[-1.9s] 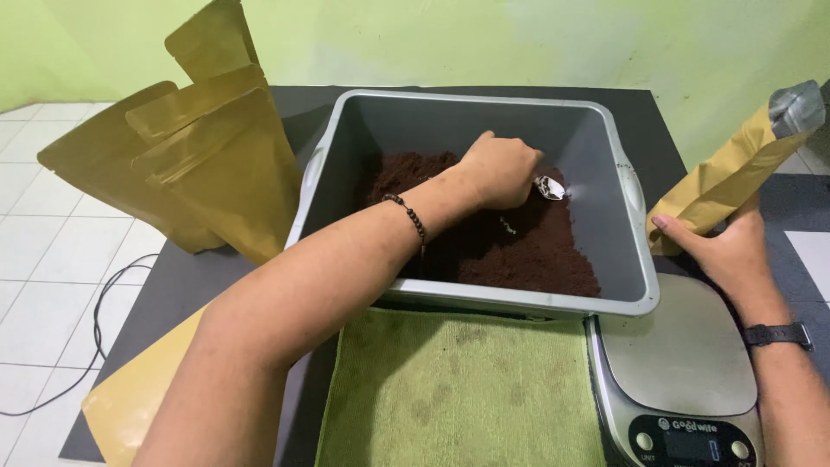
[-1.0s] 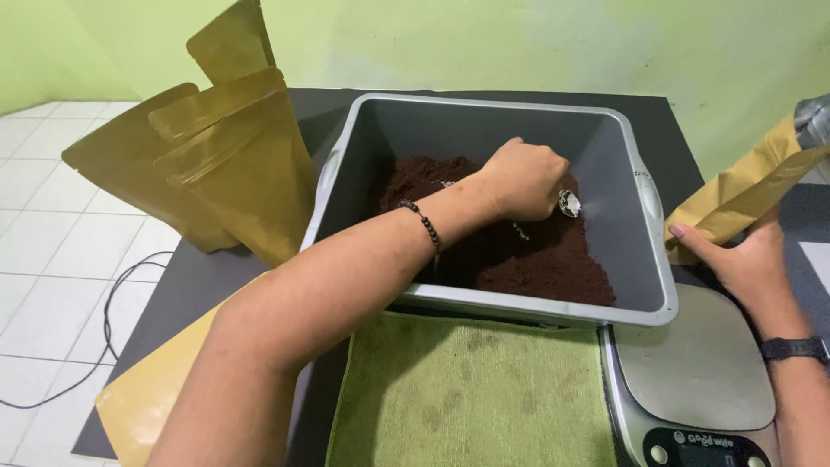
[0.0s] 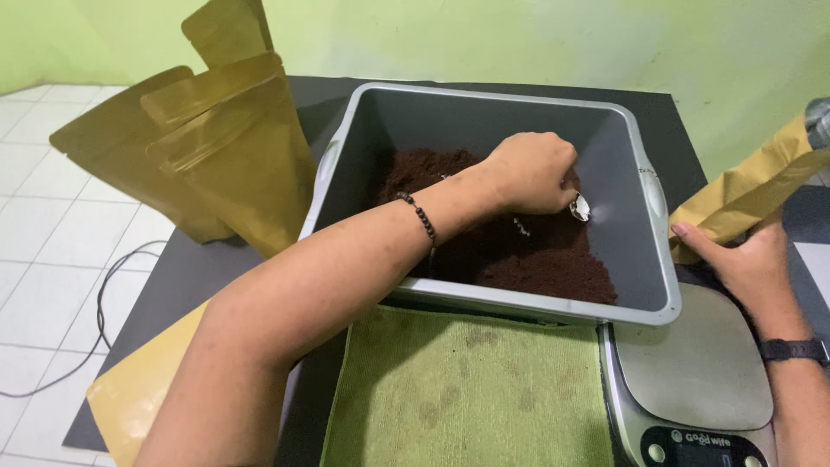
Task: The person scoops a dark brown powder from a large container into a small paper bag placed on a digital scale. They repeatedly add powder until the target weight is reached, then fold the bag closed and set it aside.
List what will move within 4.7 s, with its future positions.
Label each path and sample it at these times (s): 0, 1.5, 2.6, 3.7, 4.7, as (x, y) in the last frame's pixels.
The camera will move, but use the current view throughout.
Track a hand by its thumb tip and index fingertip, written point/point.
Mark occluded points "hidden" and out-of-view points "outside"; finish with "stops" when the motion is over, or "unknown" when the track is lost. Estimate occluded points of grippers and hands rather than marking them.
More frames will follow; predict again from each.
metal spoon: (577, 206) (568, 211) (565, 183) (569, 163) (549, 177)
left hand: (565, 191)/(544, 189) (558, 197)/(540, 187) (554, 170)/(552, 163) (532, 165)/(552, 135) (523, 181)/(530, 172)

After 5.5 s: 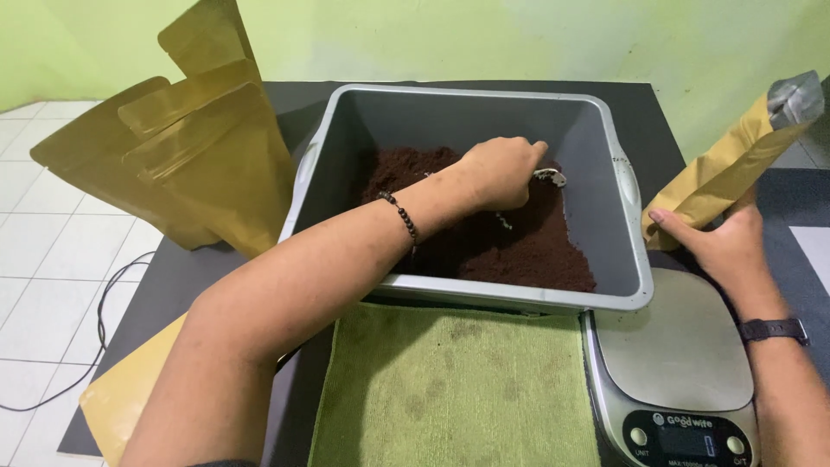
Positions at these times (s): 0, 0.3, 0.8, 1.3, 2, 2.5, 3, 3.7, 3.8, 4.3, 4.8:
metal spoon: (546, 175) (538, 181) (544, 177) (555, 175) (538, 197) (543, 178) (536, 212) (494, 205) (497, 202) (522, 204) (532, 180)
gold paper pouch with foil lining: (731, 165) (730, 162) (736, 161) (734, 162) (723, 163) (729, 161) (730, 162) (732, 162) (741, 168) (730, 158) (698, 156)
left hand: (516, 182)/(540, 148) (514, 188)/(524, 173) (516, 192)/(527, 175) (521, 180)/(539, 153) (512, 207)/(518, 202) (514, 189)/(515, 177) (504, 221)/(512, 215) (484, 191)/(470, 187) (483, 196)/(472, 188) (503, 210)/(497, 204) (512, 169)/(506, 172)
right hand: (656, 217)/(695, 184) (657, 216)/(698, 181) (659, 215)/(695, 184) (657, 214)/(699, 180) (653, 216)/(691, 189) (655, 212)/(688, 186) (653, 211)/(686, 185) (663, 210)/(701, 192) (674, 206)/(713, 189) (685, 204)/(759, 160) (714, 208)/(759, 163)

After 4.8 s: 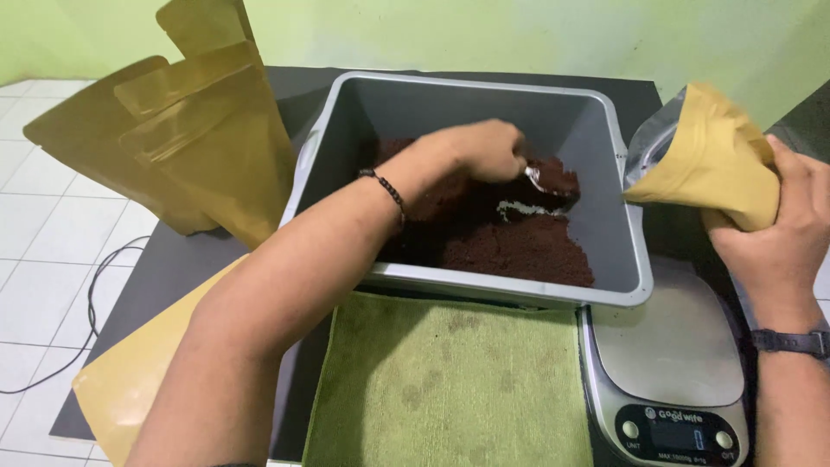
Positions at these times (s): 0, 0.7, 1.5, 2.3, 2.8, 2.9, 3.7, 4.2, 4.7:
metal spoon: (537, 176) (616, 145) (503, 183) (537, 174) (609, 122) (593, 131) (511, 173) (541, 173) (572, 121)
gold paper pouch with foil lining: (704, 158) (666, 173) (713, 156) (687, 167) (663, 163) (667, 160) (711, 151) (689, 159) (675, 164)
left hand: (517, 165)/(510, 168) (592, 149)/(619, 123) (488, 175)/(473, 169) (528, 150)/(518, 151) (588, 120)/(587, 109) (606, 132)/(620, 110) (492, 162)/(485, 169) (527, 161)/(519, 162) (550, 107)/(527, 110)
right hand: (718, 211)/(766, 167) (685, 224)/(721, 175) (694, 216)/(746, 188) (692, 223)/(739, 186) (678, 224)/(732, 161) (674, 225)/(732, 164) (688, 213)/(751, 180) (688, 220)/(749, 178) (686, 221)/(738, 168)

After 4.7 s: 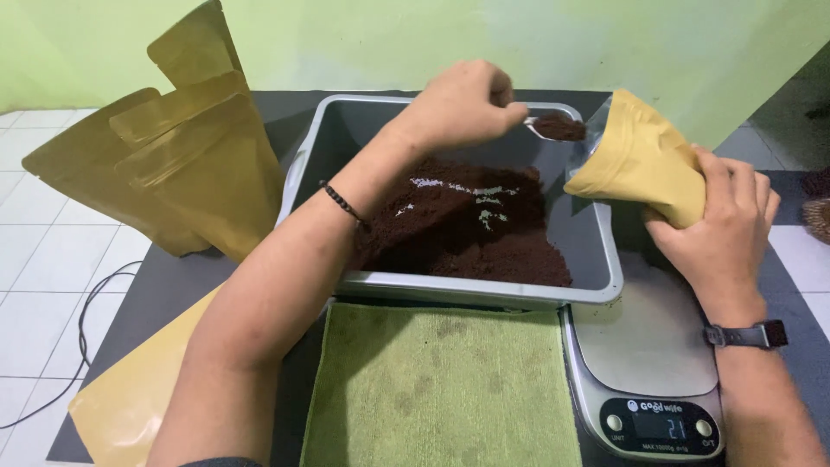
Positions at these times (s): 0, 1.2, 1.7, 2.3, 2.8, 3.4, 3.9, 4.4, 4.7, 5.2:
metal spoon: (537, 125) (481, 171) (513, 164) (561, 122) (572, 95) (536, 245) (537, 248) (529, 242) (532, 209) (527, 205)
gold paper pouch with foil lining: (637, 161) (651, 155) (641, 161) (638, 159) (658, 157) (701, 174) stops
left hand: (516, 113)/(496, 117) (470, 162)/(461, 168) (490, 148)/(492, 156) (543, 112)/(542, 112) (544, 93)/(545, 86) (515, 219)/(519, 221) (521, 223)/(523, 221) (516, 219)/(514, 212) (516, 190)/(510, 189) (513, 190)/(505, 187)
right hand: (651, 213)/(693, 162) (650, 211)/(693, 170) (655, 214)/(694, 175) (651, 214)/(690, 176) (657, 211)/(698, 177) (648, 203)/(670, 185) (647, 207)/(662, 193) stops

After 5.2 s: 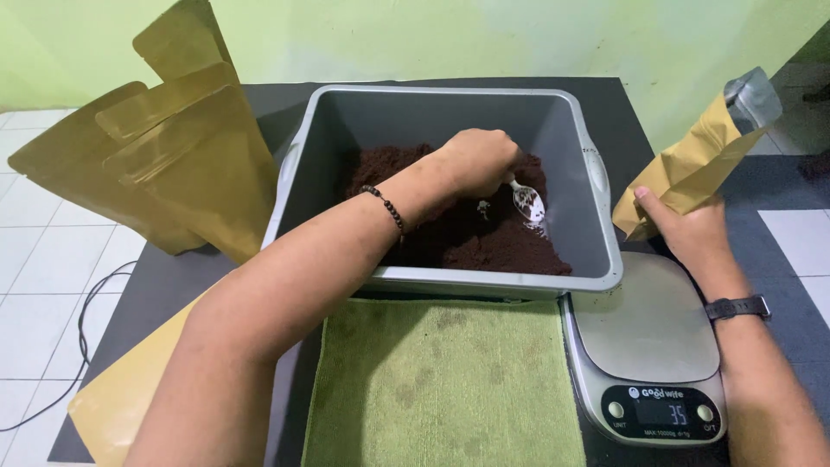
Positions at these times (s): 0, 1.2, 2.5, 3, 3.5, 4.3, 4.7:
metal spoon: (523, 196) (518, 182) (519, 182) (522, 171) (526, 167) (522, 160) (522, 159)
left hand: (508, 181)/(500, 179) (502, 169)/(491, 156) (502, 166)/(491, 163) (501, 164)/(499, 155) (497, 161)/(490, 162) (491, 157)/(488, 158) (492, 154)/(505, 123)

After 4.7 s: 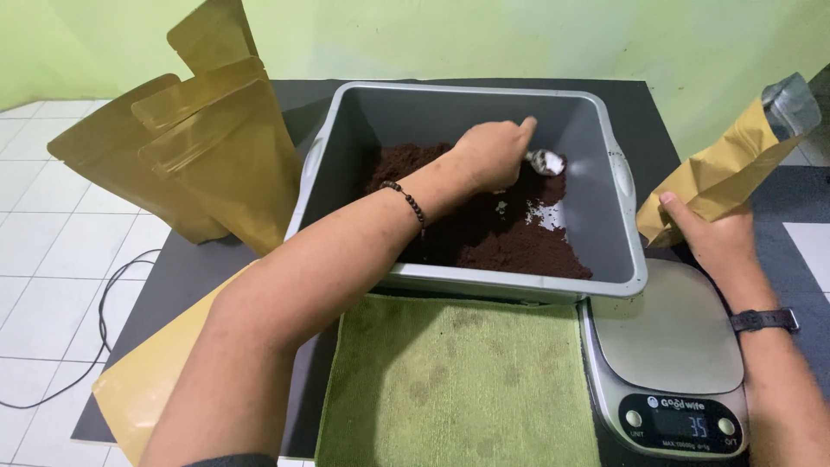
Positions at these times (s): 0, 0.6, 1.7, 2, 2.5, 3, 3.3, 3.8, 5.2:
metal spoon: (541, 161) (537, 161) (547, 155) (547, 149) (548, 157) (546, 168) (550, 168) (546, 175) (550, 179)
left hand: (511, 156)/(524, 125) (508, 158)/(524, 134) (506, 164)/(532, 135) (505, 163)/(530, 128) (510, 160)/(533, 135) (506, 166)/(535, 138) (510, 161)/(538, 139) (514, 166)/(539, 144) (520, 174)/(542, 156)

